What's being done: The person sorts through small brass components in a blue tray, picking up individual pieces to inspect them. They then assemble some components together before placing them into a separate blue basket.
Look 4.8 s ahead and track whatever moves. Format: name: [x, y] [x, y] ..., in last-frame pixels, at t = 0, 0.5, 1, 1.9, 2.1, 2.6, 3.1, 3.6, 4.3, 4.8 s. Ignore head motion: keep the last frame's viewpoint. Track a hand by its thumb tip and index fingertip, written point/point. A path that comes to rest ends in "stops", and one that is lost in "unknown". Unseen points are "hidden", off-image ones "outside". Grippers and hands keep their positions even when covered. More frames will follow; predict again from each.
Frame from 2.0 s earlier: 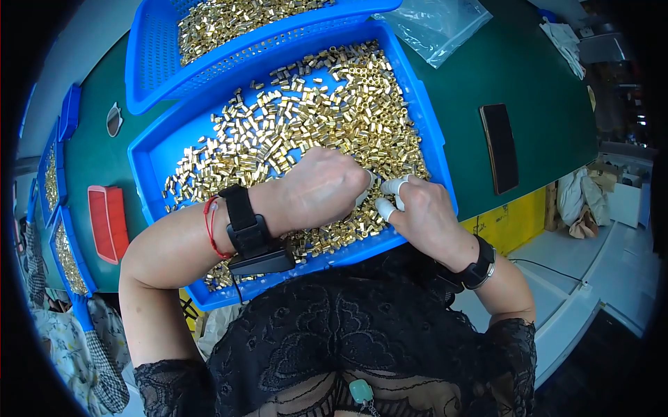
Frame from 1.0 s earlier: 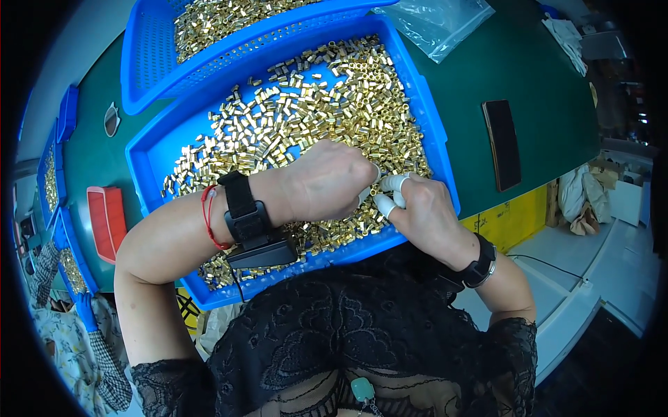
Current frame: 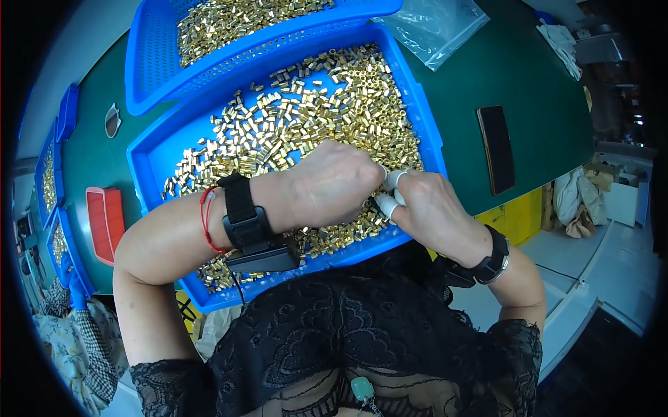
left hand: [346, 194]/[352, 190] outside [347, 203]/[357, 196] [380, 195]/[393, 186] [376, 195]/[385, 188] [357, 194]/[367, 188] [386, 206]/[383, 200] [389, 200]/[385, 196] [387, 195]/[389, 186] [386, 196]/[383, 195]
right hand: [386, 200]/[400, 195] outside [420, 151]/[414, 134] [441, 197]/[438, 177] [438, 200]/[434, 179] [433, 201]/[431, 182] [428, 206]/[426, 187] [425, 202]/[424, 186] [423, 200]/[425, 185] [423, 206]/[429, 190]

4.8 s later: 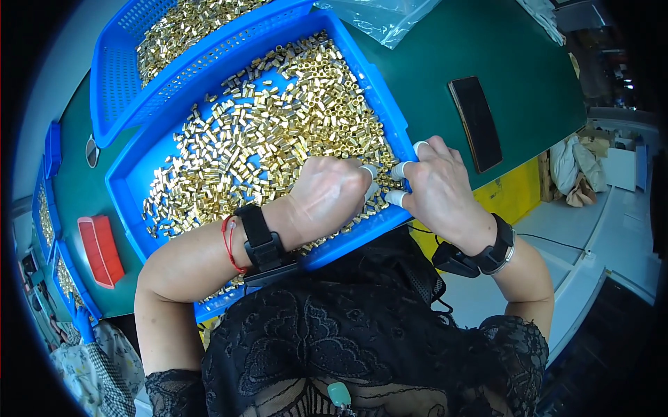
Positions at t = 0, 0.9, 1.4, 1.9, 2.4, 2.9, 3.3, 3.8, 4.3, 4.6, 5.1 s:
bunch of small brass components: hidden [382, 181] [380, 178] [362, 110] hidden hidden hidden hidden hidden hidden hidden
left hand: [357, 189]/[354, 188] [357, 188]/[354, 185] [354, 187]/[350, 184] [323, 122]/[330, 111] [155, 0]/outside [377, 202]/[387, 193] [382, 199]/[389, 192] [325, 183]/[328, 180] [361, 175]/[367, 166] [356, 194]/[363, 179] [362, 183]/[368, 172]
right hand: [400, 194]/[404, 177] [401, 188]/[401, 173] [394, 190]/[396, 173] [384, 119]/[388, 99] outside [446, 179]/[445, 159] [444, 178]/[444, 161] [418, 186]/[420, 165] [398, 182]/[397, 162] [398, 184]/[397, 165] [394, 185]/[393, 167]

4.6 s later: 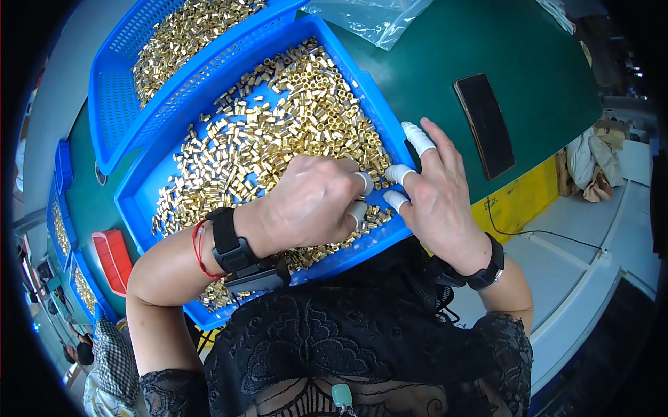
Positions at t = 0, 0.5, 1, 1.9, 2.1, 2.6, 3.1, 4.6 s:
left hand: [356, 207]/[364, 192] [362, 196]/[369, 184] [356, 201]/[356, 190] [353, 213]/[353, 201] [318, 200]/[325, 187] [346, 177]/[347, 164] [346, 176]/[347, 164] [343, 175]/[342, 160]
right hand: [401, 195]/[400, 175] [397, 195]/[395, 177] [419, 188]/[422, 178] [402, 188]/[402, 174] [406, 185]/[405, 171] [380, 182]/[375, 167] [384, 182]/[376, 169] [412, 184]/[411, 172]

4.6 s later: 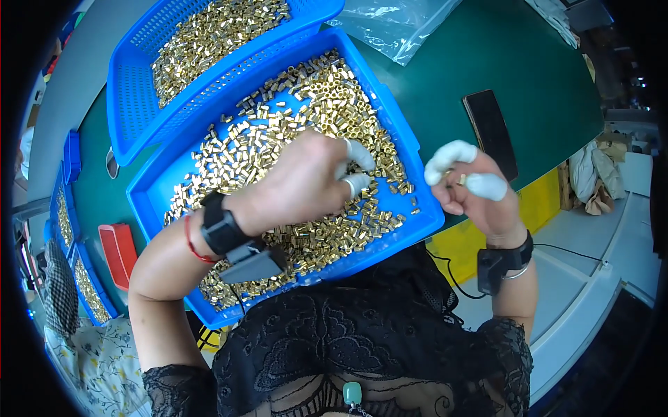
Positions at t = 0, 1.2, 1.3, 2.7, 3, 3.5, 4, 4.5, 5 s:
left hand: [359, 181]/[358, 167] [348, 170]/[352, 158] [348, 170]/[352, 159] [340, 177]/[341, 175] [337, 182]/[340, 178] [340, 191]/[343, 185] outside [313, 190]/[312, 184] [327, 206]/[319, 201]
right hand: [423, 190]/[422, 180] [393, 188]/[395, 186] [394, 188]/[395, 186] [386, 188]/[390, 186] [391, 188]/[391, 186] [378, 194]/[387, 184] [219, 4]/outside [387, 156]/[383, 145] [383, 162]/[377, 153]

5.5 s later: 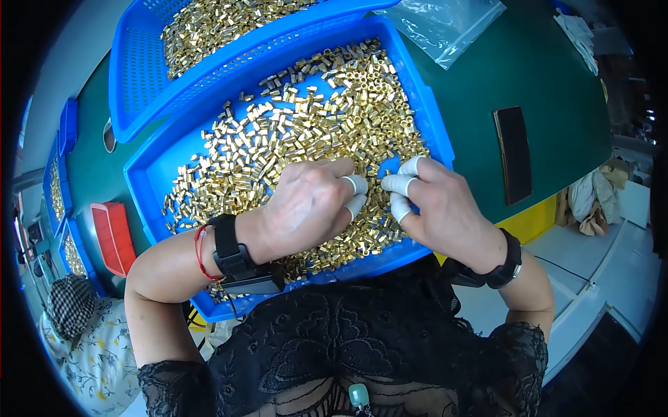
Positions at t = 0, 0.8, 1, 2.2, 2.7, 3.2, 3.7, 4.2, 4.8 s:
bunch of small brass components: hidden [452, 188] [470, 179] hidden outside hidden hidden hidden hidden
left hand: [350, 201]/[341, 198] [344, 179]/[337, 175] [342, 177]/[336, 172] [384, 214]/[382, 211] outside [392, 155]/[400, 143] [375, 189]/[384, 180] [392, 160]/[399, 146] [393, 157]/[390, 157]
right hand: [400, 199]/[390, 181] [435, 195]/[433, 185] [444, 208]/[443, 193] [435, 219]/[439, 220] outside [447, 148]/[448, 130] [436, 187]/[440, 164] [440, 179]/[435, 146] [441, 159]/[434, 140]

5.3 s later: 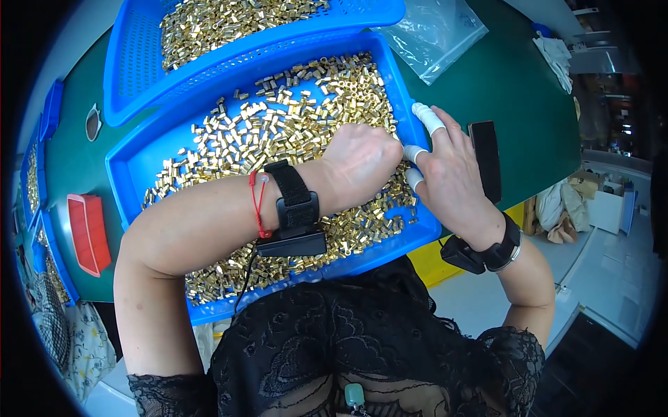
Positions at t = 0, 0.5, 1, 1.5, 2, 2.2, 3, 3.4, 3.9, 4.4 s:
bunch of small brass components: hidden hidden [400, 170] [399, 171] [406, 119] outside hidden hidden hidden hidden
left hand: [378, 164]/[376, 164] [378, 166]/[374, 168] [373, 169]/[375, 168] [372, 176]/[374, 175] [371, 118]/[384, 109] outside [360, 189]/[361, 185] [376, 193]/[375, 186] [366, 200]/[370, 194] [366, 202]/[366, 199]
right hand: [421, 170]/[415, 153] [420, 175]/[412, 157] [419, 173]/[414, 160] [414, 176]/[414, 166] [422, 125]/[415, 108] outside [413, 207]/[407, 193] [413, 224]/[408, 211] [403, 211]/[407, 203] [399, 211]/[406, 205]

